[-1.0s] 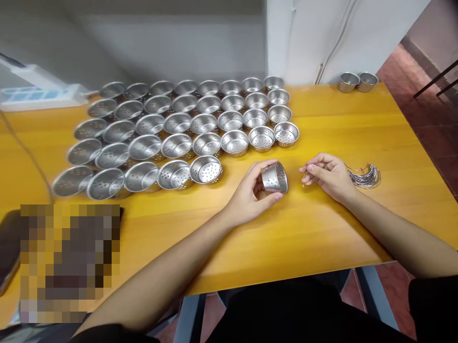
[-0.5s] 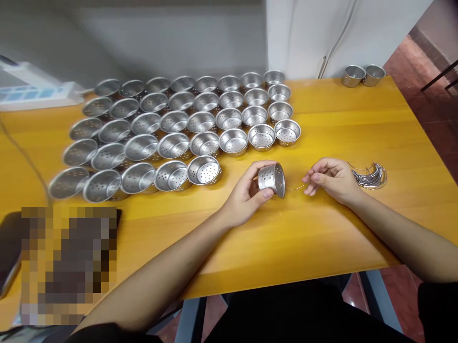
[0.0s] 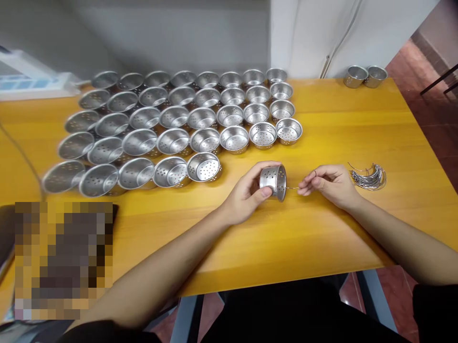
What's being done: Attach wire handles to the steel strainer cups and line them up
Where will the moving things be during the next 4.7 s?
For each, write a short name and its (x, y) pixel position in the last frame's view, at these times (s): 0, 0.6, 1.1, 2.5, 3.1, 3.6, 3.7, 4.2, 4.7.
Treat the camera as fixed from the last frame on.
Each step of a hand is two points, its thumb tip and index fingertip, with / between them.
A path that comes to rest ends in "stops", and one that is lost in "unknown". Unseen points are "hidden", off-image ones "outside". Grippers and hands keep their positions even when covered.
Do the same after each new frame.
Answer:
perforated steel strainer cup: (273, 182) (277, 184) (278, 186) (285, 194) (285, 193) (285, 192) (282, 188) (281, 183) (289, 192)
left hand: (272, 192)/(279, 167) (277, 199)/(284, 163) (279, 203)/(285, 164) (284, 214)/(291, 178) (284, 214)/(290, 178) (284, 212)/(290, 176) (283, 208)/(288, 173) (282, 203)/(285, 169) (290, 216)/(295, 176)
right hand: (310, 182)/(306, 183) (303, 199)/(302, 196) (300, 200)/(299, 201) (289, 199)/(308, 209) (289, 201)/(307, 209) (293, 199)/(302, 205) (294, 195)/(295, 197) (291, 197)/(289, 199) (291, 199)/(291, 211)

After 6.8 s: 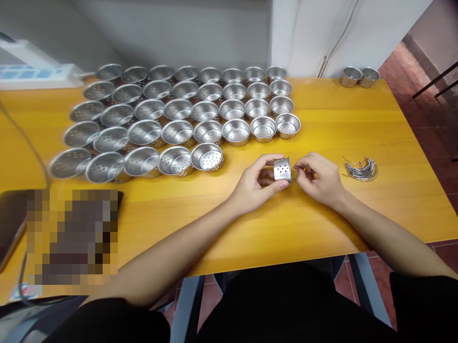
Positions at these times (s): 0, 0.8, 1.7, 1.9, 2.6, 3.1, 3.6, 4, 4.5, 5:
perforated steel strainer cup: (283, 171) (284, 174) (276, 175) (274, 175) (276, 181) (276, 182) (280, 186) (281, 191) stops
curved wire handle: (296, 169) (304, 172) (299, 180) (296, 181) (296, 177) (295, 179) (291, 183) hidden hidden hidden
left hand: (289, 186)/(284, 160) (283, 193)/(279, 163) (285, 190)/(281, 157) (286, 192)/(282, 157) (290, 198)/(287, 166) (290, 196)/(289, 168) (290, 200)/(296, 166) (292, 200)/(302, 172) (293, 201)/(305, 176) (293, 203)/(304, 175)
right hand: (300, 170)/(296, 172) (321, 147)/(322, 165) (315, 162)/(310, 175) (309, 167)/(306, 184) (298, 176)/(302, 193) (296, 180)/(304, 197) (289, 188)/(301, 202) (286, 188)/(307, 199) (285, 194)/(305, 202) (286, 193)/(303, 203)

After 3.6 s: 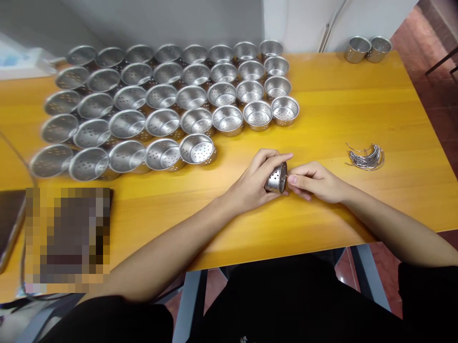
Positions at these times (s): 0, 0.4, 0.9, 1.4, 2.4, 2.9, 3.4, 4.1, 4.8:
perforated steel strainer cup: (277, 178) (278, 184) (278, 188) (280, 187) (279, 179) (280, 179) (280, 181) (280, 184) (280, 185)
left hand: (288, 193)/(294, 157) (290, 193)/(300, 164) (292, 194)/(303, 167) (292, 196)/(303, 167) (293, 207)/(296, 164) (292, 208)/(296, 164) (292, 209)/(298, 167) (292, 207)/(303, 168) (291, 207)/(302, 169)

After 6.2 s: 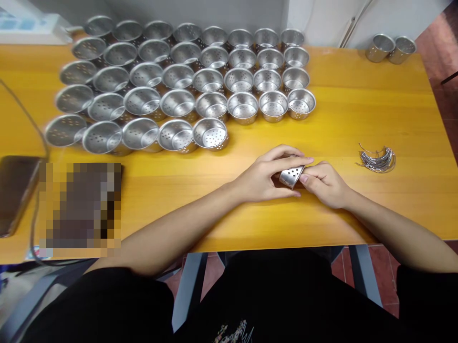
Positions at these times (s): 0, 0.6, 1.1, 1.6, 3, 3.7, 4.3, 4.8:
perforated steel strainer cup: (291, 175) (291, 175) (291, 175) (291, 175) (291, 174) (292, 175) (288, 162) (286, 157)
left hand: (299, 200)/(314, 161) (299, 197)/(313, 160) (299, 198)/(313, 160) (299, 198)/(312, 160) (300, 197)/(313, 158) (298, 208)/(315, 154) (302, 191)/(301, 143) (300, 186)/(294, 140)
right hand: (296, 177)/(316, 191) (296, 177)/(315, 191) (298, 175)/(317, 189) (297, 177)/(315, 190) (296, 176)/(313, 190) (300, 167)/(307, 160) (297, 168)/(292, 164) (297, 181)/(285, 170)

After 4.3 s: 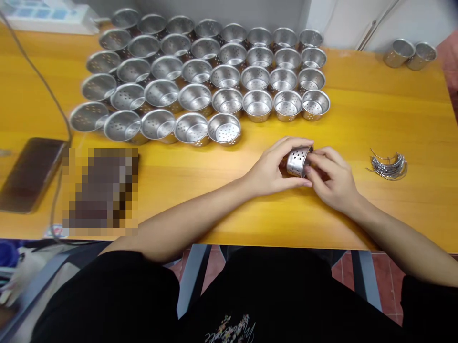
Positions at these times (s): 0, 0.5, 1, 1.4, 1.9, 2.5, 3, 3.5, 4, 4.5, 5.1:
perforated steel strainer cup: (299, 162) (302, 155) (306, 164) (304, 161) (306, 165) (298, 160) (301, 156) (310, 165) (309, 164) (315, 158) (366, 96)
curved wire handle: hidden hidden (312, 160) (313, 160) (315, 161) hidden hidden (302, 162) (303, 162) (305, 154) hidden
left hand: (311, 192)/(313, 145) (309, 187)/(307, 140) (308, 199)/(315, 149) (308, 196)/(313, 149) (308, 199)/(313, 149) (308, 190)/(311, 142) (309, 184)/(307, 141) (306, 192)/(312, 142) (309, 193)/(312, 140) (307, 173)/(303, 133) (303, 173)/(308, 140)
right hand: (307, 169)/(302, 165) (306, 182)/(296, 170) (312, 161)/(308, 161) (307, 181)/(298, 186) (316, 161)/(317, 160) (308, 181)/(297, 155) (303, 188)/(292, 166) (308, 166)/(319, 142) (312, 164)/(308, 150) (304, 173)/(308, 125) (352, 106)/(381, 65)

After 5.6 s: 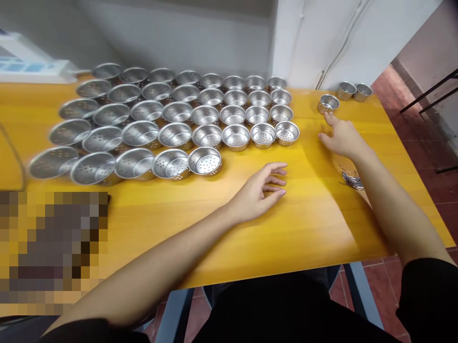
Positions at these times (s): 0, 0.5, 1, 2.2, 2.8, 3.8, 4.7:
perforated steel strainer cup: (328, 104) (332, 93) (329, 90) stops
perforated steel strainer cup: (287, 133) (287, 133) (287, 133) (287, 133) (287, 133) (294, 162) (288, 188)
left hand: (284, 192)/(286, 168) (282, 192)/(286, 170) (282, 192)/(285, 169) (286, 196)/(291, 195) (286, 196)/(291, 197) (284, 193)/(280, 160) (283, 201)/(290, 171)
right hand: (321, 135)/(318, 124) (317, 120)/(317, 118) (321, 110)/(327, 100) (290, 126)/(289, 129) (292, 119)/(289, 116) (300, 171)/(293, 174) (345, 180)/(343, 183)

